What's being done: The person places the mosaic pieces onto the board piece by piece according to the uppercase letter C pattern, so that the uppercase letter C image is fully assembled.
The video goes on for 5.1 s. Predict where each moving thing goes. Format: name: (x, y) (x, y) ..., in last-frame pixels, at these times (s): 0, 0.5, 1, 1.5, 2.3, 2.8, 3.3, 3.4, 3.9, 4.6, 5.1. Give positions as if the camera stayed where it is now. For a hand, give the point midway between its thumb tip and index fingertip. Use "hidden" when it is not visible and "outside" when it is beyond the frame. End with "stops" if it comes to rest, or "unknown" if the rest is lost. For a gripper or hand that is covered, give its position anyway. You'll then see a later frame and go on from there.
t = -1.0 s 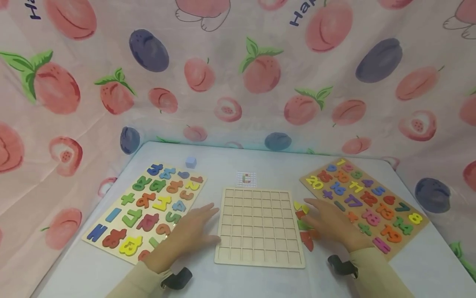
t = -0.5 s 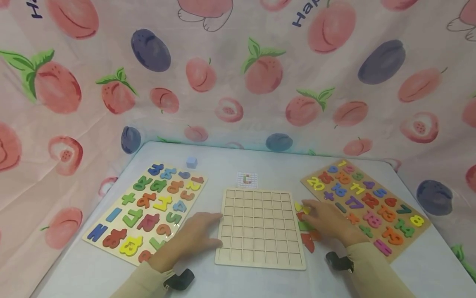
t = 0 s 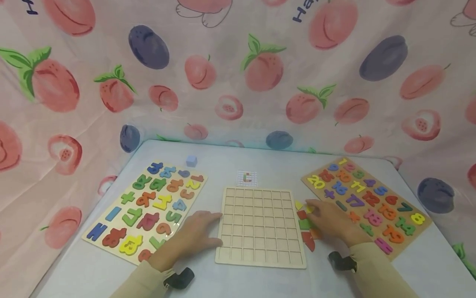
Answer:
yellow quarter-circle mosaic piece: (308, 209) (309, 209) (309, 208) (310, 208) (310, 209) (310, 205) (296, 201) (292, 201) (277, 198) (269, 201) (267, 201)
right hand: (307, 208) (310, 207) (311, 207) (311, 209) (310, 209) (308, 205) (294, 200) (291, 199) (277, 197) (269, 200) (267, 200)

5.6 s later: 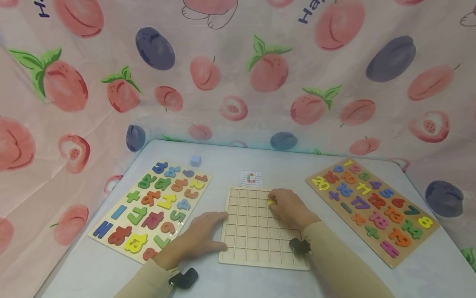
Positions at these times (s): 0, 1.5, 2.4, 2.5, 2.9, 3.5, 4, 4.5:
right hand: (271, 200) (295, 201) (308, 212) (308, 212) (307, 213) (311, 213) stops

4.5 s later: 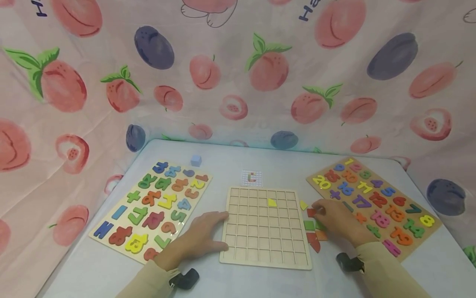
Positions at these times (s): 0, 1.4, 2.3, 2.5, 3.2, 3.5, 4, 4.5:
red square mosaic piece: (311, 213) (305, 208) (282, 203) (279, 202) (268, 200) (266, 202) stops
right hand: (314, 212) (307, 208) (285, 201) (280, 200) (270, 200) (268, 200) stops

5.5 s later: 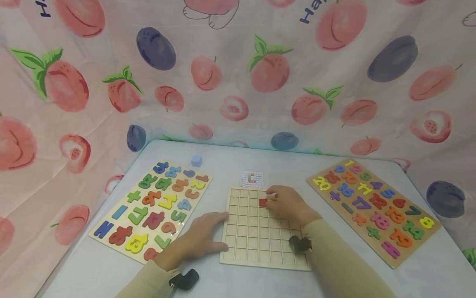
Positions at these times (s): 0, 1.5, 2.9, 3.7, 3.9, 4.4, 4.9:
yellow quarter-circle mosaic piece: (304, 206) (304, 206) (304, 209) (305, 210) (305, 209) (302, 207) (292, 203)
right hand: (268, 198) (307, 207) (304, 209) (307, 208) (307, 208) (304, 205) (293, 199)

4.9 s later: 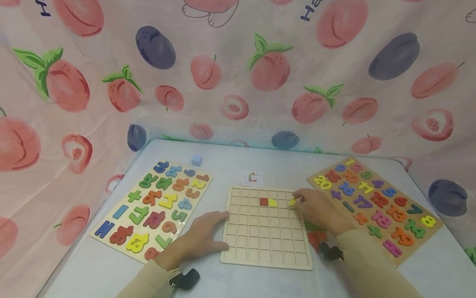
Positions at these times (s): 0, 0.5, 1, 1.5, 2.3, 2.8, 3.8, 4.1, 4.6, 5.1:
yellow quarter-circle mosaic piece: (293, 202) (276, 197) (264, 196) (260, 197) (254, 200) stops
right hand: (294, 198) (278, 195) (267, 194) (261, 195) (256, 198) (255, 199) (262, 195) (277, 196) (294, 200) (306, 211)

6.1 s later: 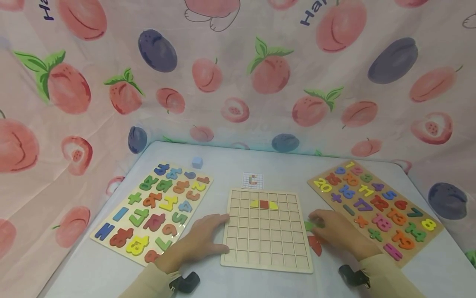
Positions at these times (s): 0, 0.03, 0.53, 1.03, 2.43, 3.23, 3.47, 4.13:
green square mosaic piece: (309, 226) (309, 226) (309, 226) (309, 225) (292, 217) (270, 211) (266, 210) (257, 212)
right hand: (311, 223) (311, 223) (311, 223) (311, 223) (294, 214) (273, 209) (268, 210) (259, 211)

